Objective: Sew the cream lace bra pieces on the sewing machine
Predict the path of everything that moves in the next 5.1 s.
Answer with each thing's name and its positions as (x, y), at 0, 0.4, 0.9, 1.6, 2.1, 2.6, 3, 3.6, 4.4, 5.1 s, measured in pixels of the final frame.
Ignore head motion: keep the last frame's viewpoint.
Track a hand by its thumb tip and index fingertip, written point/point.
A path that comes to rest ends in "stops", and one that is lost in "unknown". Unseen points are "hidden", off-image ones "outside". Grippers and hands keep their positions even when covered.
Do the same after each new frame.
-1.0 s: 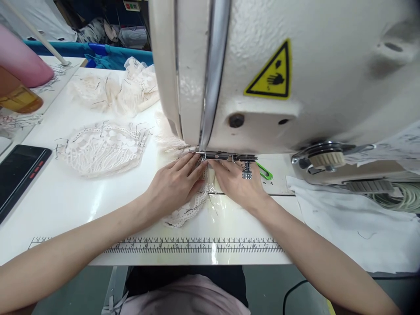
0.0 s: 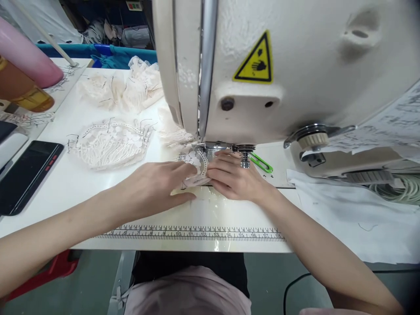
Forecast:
cream lace bra piece: (188, 168) (189, 165) (188, 164) (189, 159) (188, 159) (184, 156) (183, 153) (184, 154) (185, 153) (182, 147)
left hand: (197, 189)/(191, 178) (206, 192)/(194, 187) (195, 180)/(193, 185) (195, 183)/(202, 176) (198, 178)/(203, 176) (193, 176)/(195, 169) (183, 171)/(193, 163) (191, 170)/(200, 157) (197, 169)/(204, 157) (190, 166)/(200, 161)
right hand: (212, 176)/(208, 179) (212, 178)/(207, 177) (209, 182)/(202, 182) (210, 176)/(203, 178) (212, 172)/(205, 173) (207, 176)/(199, 176) (205, 173)/(198, 174) (210, 168)/(201, 170) (214, 160)/(208, 160) (208, 166)/(200, 168)

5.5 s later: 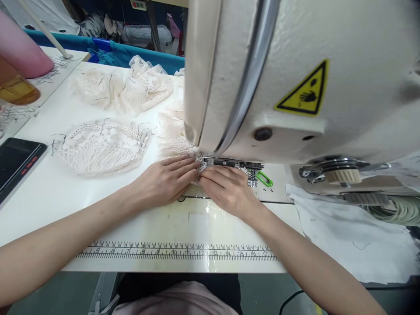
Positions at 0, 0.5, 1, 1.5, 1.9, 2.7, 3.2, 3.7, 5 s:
cream lace bra piece: (182, 156) (182, 154) (182, 152) (182, 152) (181, 153) (181, 148) stops
left hand: (192, 179)/(201, 174) (194, 179)/(200, 171) (198, 180)/(204, 168) (200, 181)/(206, 169) (196, 182)/(204, 178) (193, 179)/(204, 170) (192, 178)/(202, 170) (195, 178)/(204, 169) (200, 182)/(204, 168)
right hand: (209, 179)/(203, 184) (208, 178)/(203, 180) (212, 177)/(205, 178) (216, 172)/(213, 173) (216, 173)/(210, 172) (213, 177)/(204, 180) (209, 178)/(201, 180) (217, 176)/(204, 177) (206, 181)/(205, 172)

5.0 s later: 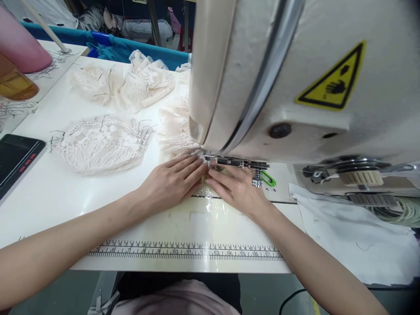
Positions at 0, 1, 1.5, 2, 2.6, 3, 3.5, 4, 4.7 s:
cream lace bra piece: (182, 146) (181, 144) (190, 141) (192, 132) (190, 140) (190, 140) (190, 140) hidden hidden
cream lace bra piece: (100, 145) (100, 145) (100, 145) (100, 145) (115, 144) (189, 203) (181, 210) (188, 200) (184, 197)
left hand: (202, 181)/(206, 166) (201, 175)/(203, 159) (194, 149)/(195, 134) (199, 101)/(197, 100) (74, 129)/(86, 137) (193, 201)/(188, 193) (199, 193)/(206, 179) (203, 182)/(210, 167) (201, 179)/(208, 166)
right hand: (208, 180)/(207, 171) (208, 176)/(208, 165) (219, 172)/(213, 163) unknown

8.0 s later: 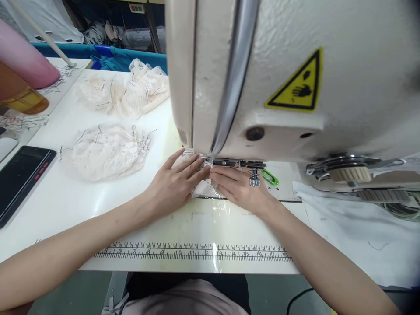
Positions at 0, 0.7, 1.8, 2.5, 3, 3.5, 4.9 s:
cream lace bra piece: (194, 175) (191, 172) (192, 169) (193, 165) (190, 162) (191, 170) (187, 172)
left hand: (192, 179)/(209, 168) (187, 177)/(203, 170) (191, 179)/(202, 166) (195, 177)/(203, 168) (190, 175)/(199, 179) (187, 175)/(195, 174) (187, 186)/(205, 171)
right hand: (220, 176)/(213, 179) (214, 178)/(203, 180) (216, 178)/(205, 179) (219, 173)/(209, 169) (218, 175)/(208, 172) (214, 178)/(207, 179) (196, 195)/(197, 199)

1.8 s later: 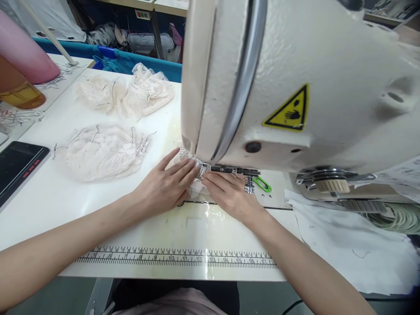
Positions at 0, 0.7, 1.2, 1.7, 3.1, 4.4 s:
left hand: (188, 183)/(199, 171) (192, 182)/(200, 173) (187, 180)/(196, 183) (184, 179)/(192, 179) (184, 190)/(202, 176) (191, 191)/(205, 173)
right hand: (212, 184)/(201, 184) (215, 179)/(206, 174) (215, 180)/(205, 177) (211, 183)/(204, 184) (193, 199)/(193, 203) (218, 183)/(211, 190)

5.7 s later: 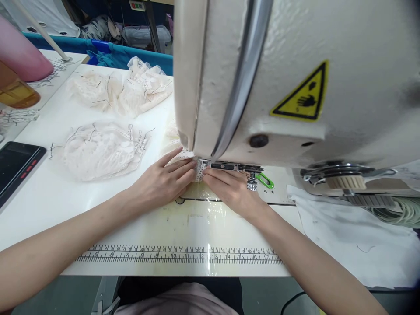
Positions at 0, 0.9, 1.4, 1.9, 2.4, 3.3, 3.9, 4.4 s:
cream lace bra piece: (187, 163) (183, 155) (181, 151) (183, 154) (182, 154) (178, 148) stops
left hand: (191, 177)/(194, 176) (192, 179)/(203, 170) (190, 178)/(200, 169) (192, 178)/(201, 168) (191, 178)/(201, 166) (125, 149)/(119, 150) (104, 150)/(104, 155) unknown
right hand: (214, 178)/(204, 182) (211, 170)/(207, 169) (210, 175)/(206, 170) (207, 180)/(202, 172) (206, 179)/(201, 170) (217, 175)/(213, 171) (212, 174)/(210, 170) (212, 173)/(208, 168)

